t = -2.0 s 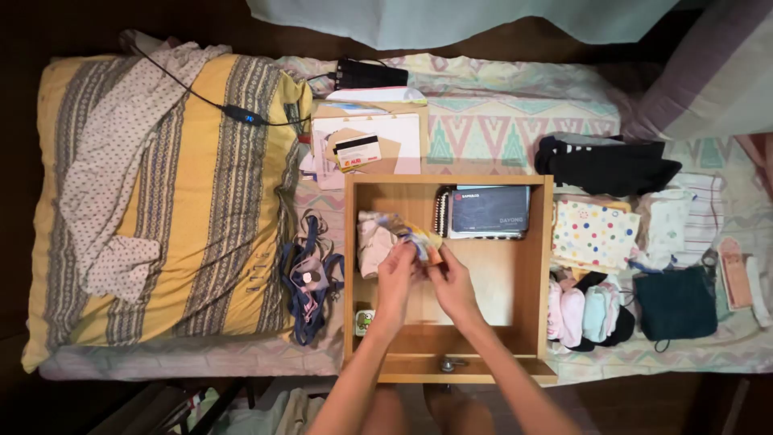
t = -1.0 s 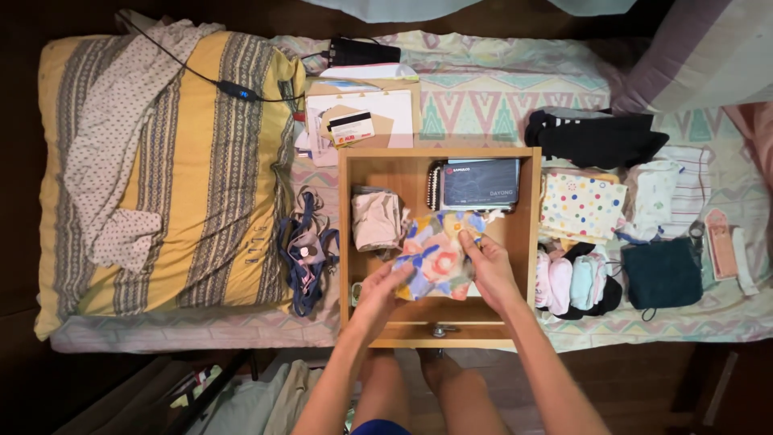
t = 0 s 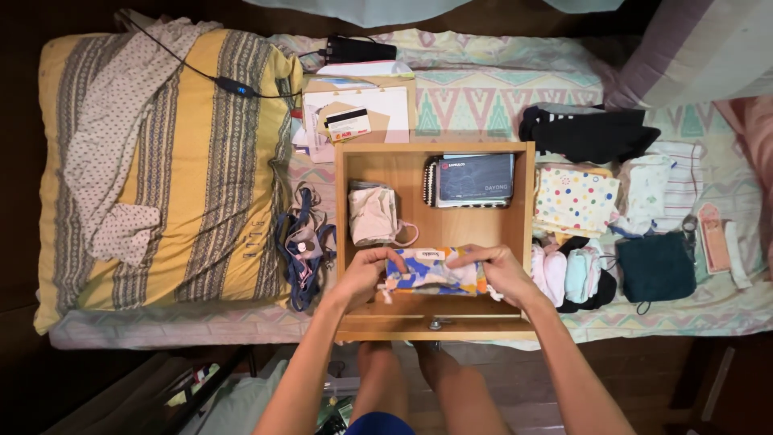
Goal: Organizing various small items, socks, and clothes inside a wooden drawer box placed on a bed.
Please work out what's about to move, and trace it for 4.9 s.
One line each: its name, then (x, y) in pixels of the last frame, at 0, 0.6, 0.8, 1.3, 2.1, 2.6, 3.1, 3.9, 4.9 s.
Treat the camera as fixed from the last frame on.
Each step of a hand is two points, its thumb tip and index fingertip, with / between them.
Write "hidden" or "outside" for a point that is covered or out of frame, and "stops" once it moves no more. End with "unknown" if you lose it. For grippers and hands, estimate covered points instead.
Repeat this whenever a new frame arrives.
floral drawstring pouch: (432, 271) (426, 269) (424, 267) (411, 261) (398, 261) (385, 242) (359, 215) (362, 194) (373, 210)
left hand: (393, 262)/(402, 266) (401, 279)/(393, 227) (408, 266)/(411, 266) (407, 253)/(413, 258) (390, 253)/(393, 254) (382, 234)/(378, 234) (360, 217)/(360, 217) (371, 242)/(368, 208) (382, 242)/(367, 225)
right hand: (464, 266)/(451, 264) (453, 266)/(447, 247) (451, 263)/(446, 249) (417, 259)/(413, 248) (409, 255)/(404, 249) (397, 234)/(401, 235) (381, 228)/(403, 212) (380, 221)/(382, 220) (436, 247)/(440, 213)

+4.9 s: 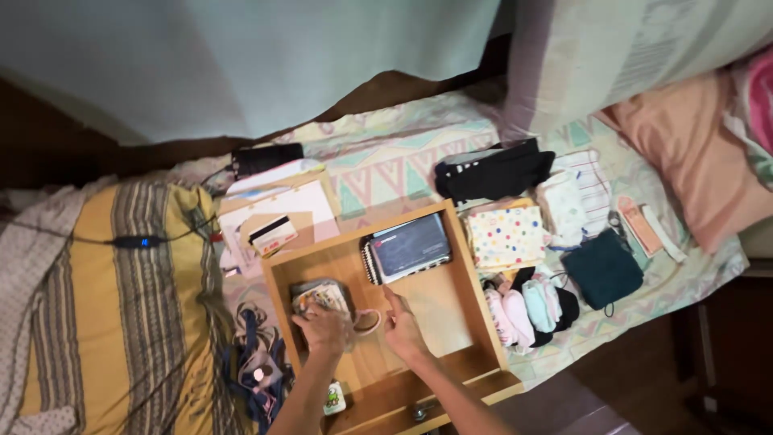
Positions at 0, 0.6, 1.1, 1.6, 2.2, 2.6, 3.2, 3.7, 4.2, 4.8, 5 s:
black socks with white marks: (495, 174) (495, 174) (483, 174) (478, 183) (494, 181) (505, 179) stops
polka dot cloth: (505, 236) (505, 236) (505, 236) (505, 236) (505, 236) (505, 236) (488, 242) (490, 242) (490, 241) (484, 270) (481, 291)
left hand: (338, 325)/(320, 311) (470, 268)/(455, 240) (459, 280)/(434, 243) (451, 277)/(431, 247) (454, 267)/(430, 247) (457, 278)/(432, 245) (452, 279)/(432, 245) (455, 284)/(433, 245) (450, 278)/(432, 246) (484, 269)/(491, 275) (477, 301)/(472, 292)
right hand: (389, 320)/(383, 286) (469, 270)/(470, 249) (498, 180)/(494, 150) (499, 193)/(497, 170) (506, 183)/(507, 166) (523, 214)/(539, 196) (502, 246)/(521, 225) (503, 245)/(526, 230) (501, 246)/(519, 237) (510, 296)/(518, 297) (522, 329)/(511, 322)

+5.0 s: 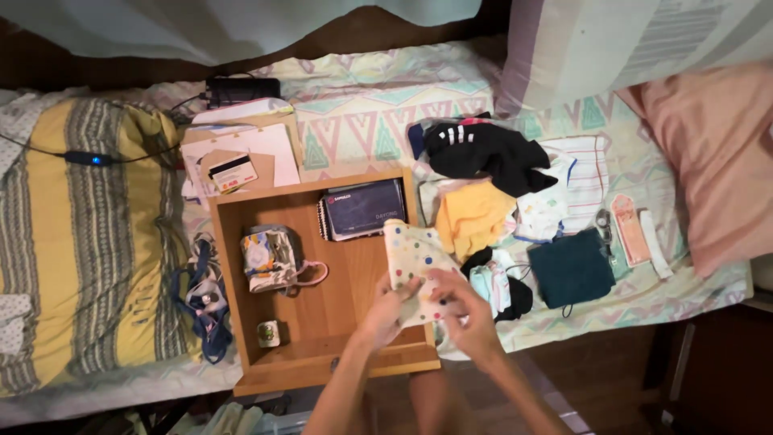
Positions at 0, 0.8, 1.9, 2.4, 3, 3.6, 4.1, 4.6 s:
floral drawstring pouch: (263, 251) (263, 251) (263, 251) (263, 251) (263, 251) (263, 251) (262, 251) (288, 214)
stack of beige pouches with pink loop: (274, 269) (274, 269) (274, 269) (274, 269) (274, 269) (274, 269) (277, 264) (279, 226)
polka dot cloth: (420, 271) (394, 319) (358, 337) (364, 310) (355, 309) (371, 283) (360, 266) (361, 265)
left hand: (417, 280)/(418, 269) (371, 286)/(375, 286) (352, 325)/(344, 311) (352, 321)/(349, 297) (351, 294)/(360, 289) (355, 286)/(353, 279) (277, 257)/(277, 272) (285, 220)/(263, 210)
right hand: (449, 315)/(437, 307) (412, 299)/(408, 297) (371, 334)/(385, 317) (380, 319)/(382, 301) (377, 316)/(390, 271) (381, 275)/(387, 266) (384, 270)/(397, 228) (385, 267)/(401, 233)

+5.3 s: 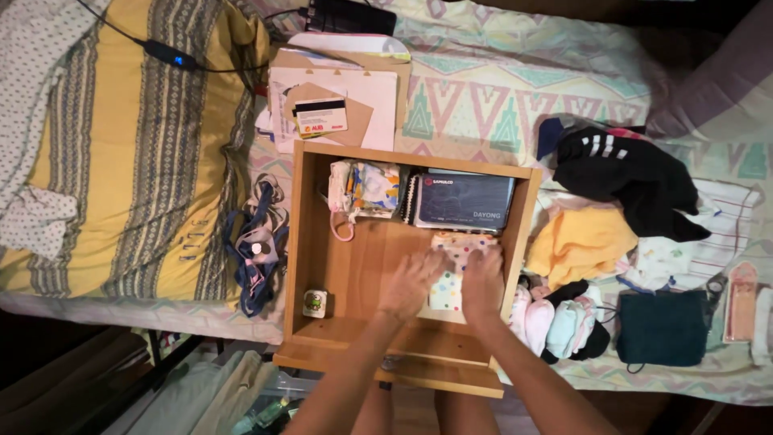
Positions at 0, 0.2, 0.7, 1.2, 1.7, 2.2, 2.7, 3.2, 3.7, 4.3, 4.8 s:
yellow cloth: (581, 245) (581, 245) (581, 245) (579, 242) (640, 302) (610, 327) (694, 303) stops
white cloth with pink stripes: (543, 210) (543, 210) (543, 210) (543, 210) (543, 210) (543, 210) (561, 221) (573, 224) (651, 275) (582, 314) (595, 353)
left hand: (427, 280)/(442, 258) (415, 267)/(427, 249) (417, 275)/(426, 256) (511, 290)/(509, 251) (613, 329)/(579, 246) (551, 308)/(541, 289) (519, 299)/(513, 269) (525, 289)/(525, 266) (566, 279)/(573, 251) (487, 301)/(494, 263) (676, 406)/(655, 364)
right hand: (472, 271)/(476, 258) (471, 288)/(478, 254) (514, 260)/(512, 252) (568, 229)/(589, 213) (679, 289)/(674, 273) (581, 298)/(584, 284) (566, 251)/(573, 213) (625, 216)/(621, 203) (741, 308)/(756, 276) (720, 333)/(706, 320) (630, 353)/(617, 339)

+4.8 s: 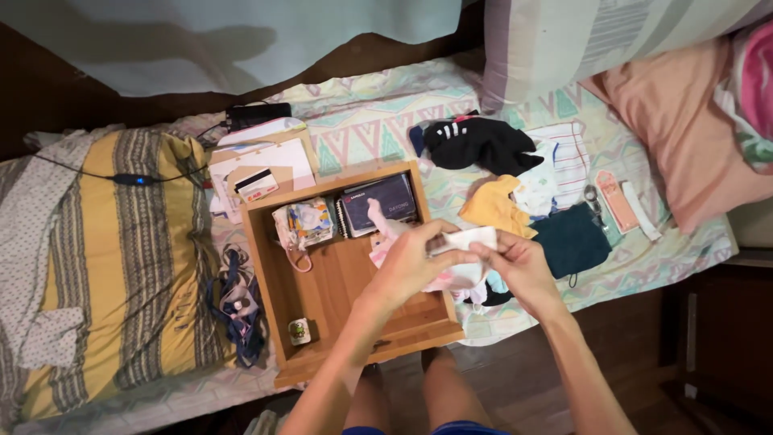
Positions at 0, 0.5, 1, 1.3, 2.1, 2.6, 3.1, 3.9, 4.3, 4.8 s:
white cloth with pink stripes: (447, 256) (395, 266) (398, 273) (445, 254) (463, 259) (464, 281) (462, 277) (449, 171) (410, 230) (396, 213)
left hand: (465, 251)/(458, 237) (485, 215)/(470, 209) (336, 184)/(329, 184) (344, 200)/(341, 200) (445, 260)/(448, 251) (439, 258)/(448, 248) (441, 272)/(441, 259) (329, 147)/(324, 129) (359, 279)/(362, 270) (411, 271)/(410, 259)
right hand: (476, 251)/(471, 248) (443, 267)/(452, 247) (540, 286)/(538, 280) (572, 248)/(573, 242) (469, 268)/(462, 258) (460, 261)/(465, 246) (455, 273)/(462, 258) (565, 182)/(580, 146) (484, 289)/(471, 273) (428, 283)/(415, 256)

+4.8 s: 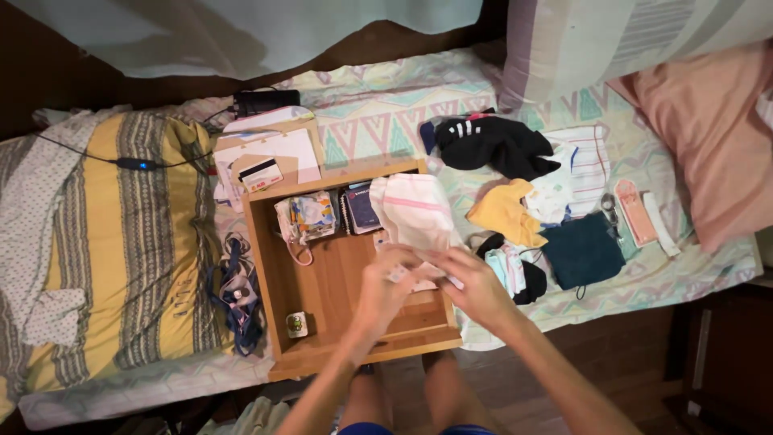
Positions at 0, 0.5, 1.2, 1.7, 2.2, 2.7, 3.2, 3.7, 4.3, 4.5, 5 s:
white cloth with pink stripes: (414, 220) (431, 293) (430, 314) (428, 316) (426, 313) (415, 290) (456, 277) (454, 269) (467, 255) (456, 279) (417, 256)
left hand: (424, 275)/(423, 263) (409, 245)/(377, 229) (396, 260)/(386, 263) (389, 228)/(383, 230) (366, 222)/(358, 217) (422, 227)/(426, 216) (442, 253)/(454, 240) (428, 281)/(432, 243) (458, 309)/(458, 281) (433, 270)/(443, 259) (385, 226)/(380, 218)
right hand: (441, 289)/(430, 261) (439, 381)/(421, 363) (447, 422)/(425, 387) (450, 432)/(431, 402) outside/(434, 401) (463, 344)/(448, 329) (464, 271)/(466, 257) (470, 268)/(476, 255) (493, 271)/(497, 251) (464, 286)/(477, 252) (478, 248)/(459, 254)

